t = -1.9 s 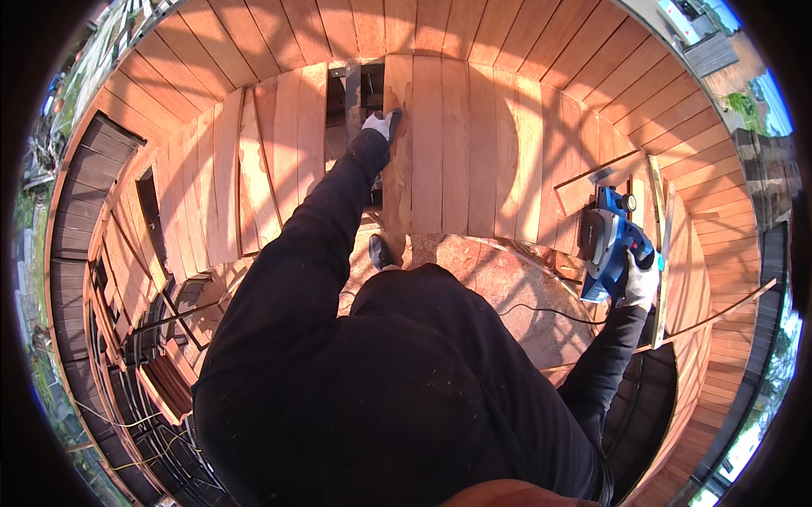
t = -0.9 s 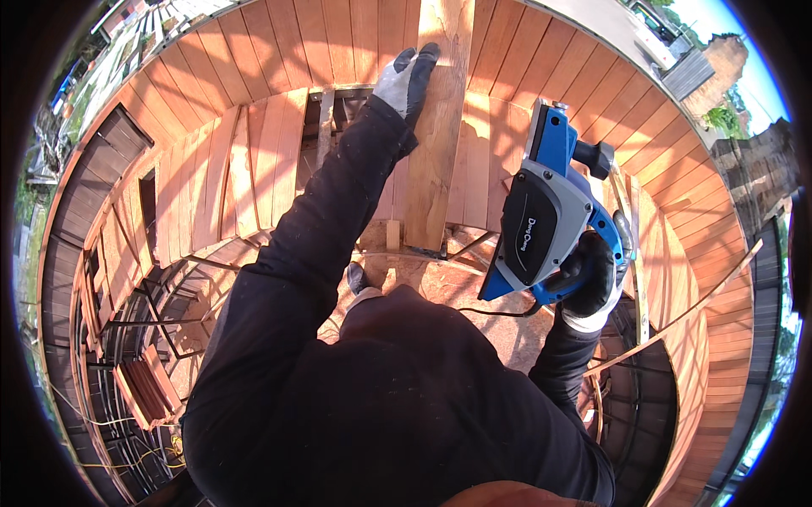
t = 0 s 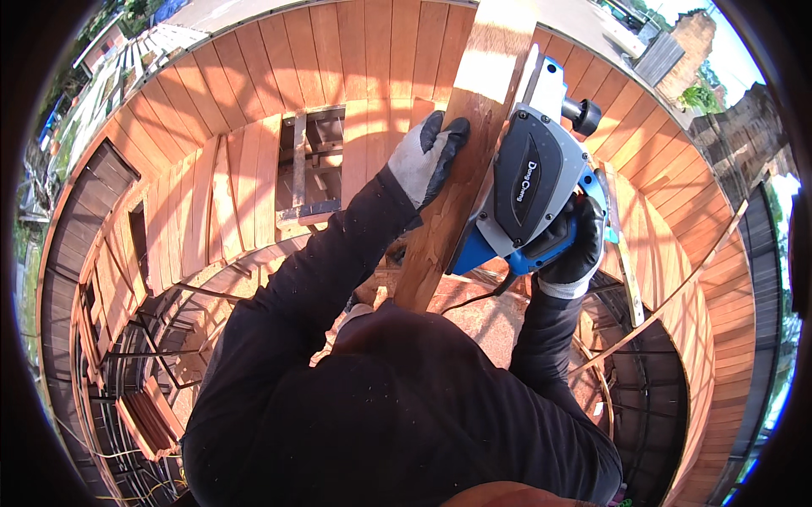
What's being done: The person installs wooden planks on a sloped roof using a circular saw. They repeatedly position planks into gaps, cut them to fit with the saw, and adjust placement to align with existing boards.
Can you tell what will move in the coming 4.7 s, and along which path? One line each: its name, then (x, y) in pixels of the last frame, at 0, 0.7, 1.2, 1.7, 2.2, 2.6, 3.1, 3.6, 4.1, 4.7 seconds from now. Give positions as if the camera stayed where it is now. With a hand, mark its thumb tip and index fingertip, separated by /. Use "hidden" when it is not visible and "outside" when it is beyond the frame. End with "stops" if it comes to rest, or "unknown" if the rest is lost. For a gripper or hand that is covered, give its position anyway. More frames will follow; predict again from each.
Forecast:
reddish wooden plank with pale patches: (467, 142) (446, 161) (322, 174) (349, 182) (348, 184) (346, 180) (347, 183) (342, 181) (324, 148) (401, 73)
blue electric hand planer: (533, 177) (612, 138) (566, 282) (517, 359) hidden hidden hidden hidden (508, 328) (475, 206)
left hand: (449, 134)/(458, 121) (424, 165)/(432, 158) (313, 151)/(313, 164) (338, 156)/(338, 167) (342, 160)/(343, 164) (344, 156)/(342, 163) (340, 152)/(339, 156) (339, 154)/(339, 166) (313, 119)/(324, 125) (391, 34)/(398, 39)
right hand: (594, 210)/(577, 195) (667, 191)/(656, 156) (582, 299)/(596, 281) (540, 350)/(550, 349) (475, 380)/(485, 380) (466, 383)/(476, 382) (464, 383)/(475, 381) (463, 383)/(473, 380) (518, 338)/(541, 324) (535, 232)/(544, 200)

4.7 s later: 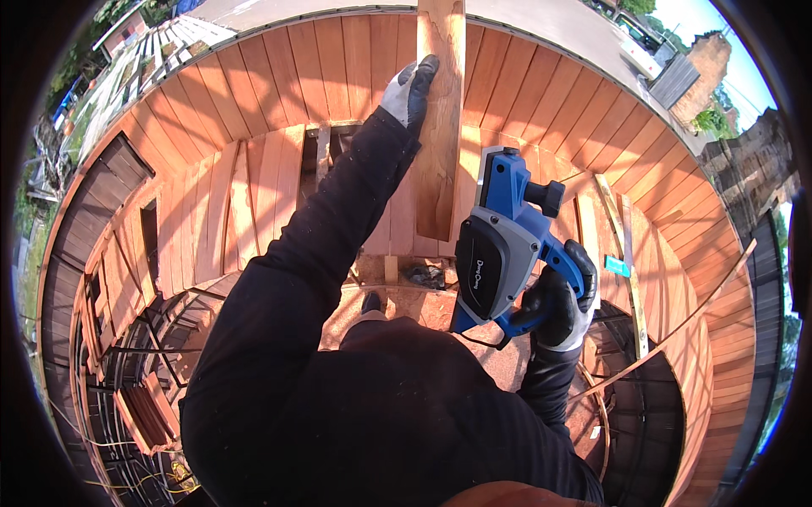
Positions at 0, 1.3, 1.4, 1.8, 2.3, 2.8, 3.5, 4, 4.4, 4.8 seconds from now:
reddish wooden plank with pale patches: (440, 104) (397, 214) (382, 209) (347, 201) (360, 192) (366, 196) (364, 193) (354, 176) stops
blue electric hand planer: (504, 247) (644, 267) (639, 277) (543, 383) (502, 409) (489, 404) (471, 397) (456, 398) (426, 400) (410, 396)
left hand: (431, 60)/(435, 64) (391, 208)/(397, 208) (378, 200)/(383, 200) (337, 179)/(340, 188) (361, 175)/(358, 188) (362, 178)/(359, 186) (366, 171)/(362, 174) (376, 177)/(362, 146) (411, 204)/(421, 174) (418, 205)/(431, 177)
right hand: (560, 277)/(570, 245) (679, 306)/(687, 282) (671, 313)/(681, 291) (558, 369)/(569, 352) (492, 405)/(498, 402) (469, 397)/(478, 397) (461, 390)/(471, 390) (446, 395)/(457, 398) (428, 397)/(442, 399) (409, 392)/(420, 396)

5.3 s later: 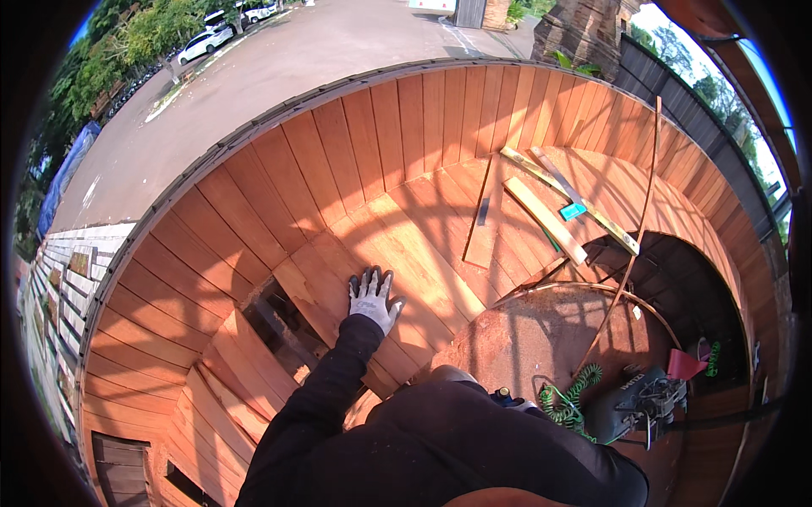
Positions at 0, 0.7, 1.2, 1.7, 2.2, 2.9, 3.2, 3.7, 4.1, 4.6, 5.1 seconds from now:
blue electric hand planer: (507, 401) hidden hidden hidden hidden (549, 361) (510, 314) (459, 275) (455, 270) (440, 265) (450, 264)
right hand: (502, 408)/(510, 403) (503, 387)/(513, 382) (506, 386)/(515, 382) (506, 390)/(515, 387) (510, 391)/(519, 389) (558, 357)/(560, 330) (532, 306)/(530, 283) (459, 253)/(461, 236) (458, 243)/(457, 229) (440, 255)/(453, 229) (436, 257)/(445, 231)

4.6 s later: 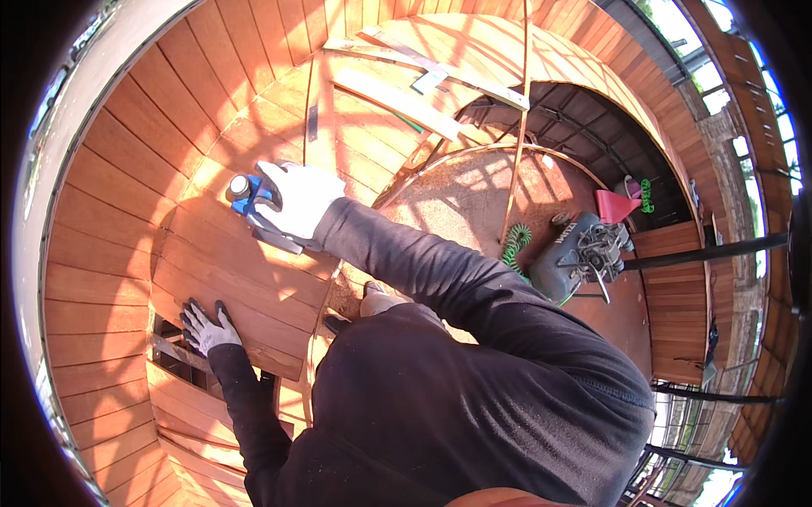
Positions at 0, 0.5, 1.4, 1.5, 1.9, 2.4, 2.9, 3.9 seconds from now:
blue electric hand planer: (273, 215) (283, 208) (292, 220) (296, 220) (298, 214) (304, 196) (308, 189) (300, 196)
left hand: (217, 306)/(189, 299) (213, 304)/(191, 295) (222, 297)/(206, 295) (219, 315)/(209, 313) (253, 389)/(235, 390) (251, 443)/(234, 463) (251, 462)/(236, 480) (237, 458)/(228, 478)
right hand: (261, 208)/(269, 167) (260, 212)/(261, 175) (266, 203)/(260, 163) (265, 202)/(258, 163) (269, 190)/(263, 160) (281, 166)/(278, 145) (283, 163)/(284, 139) (168, 350)/(156, 318)

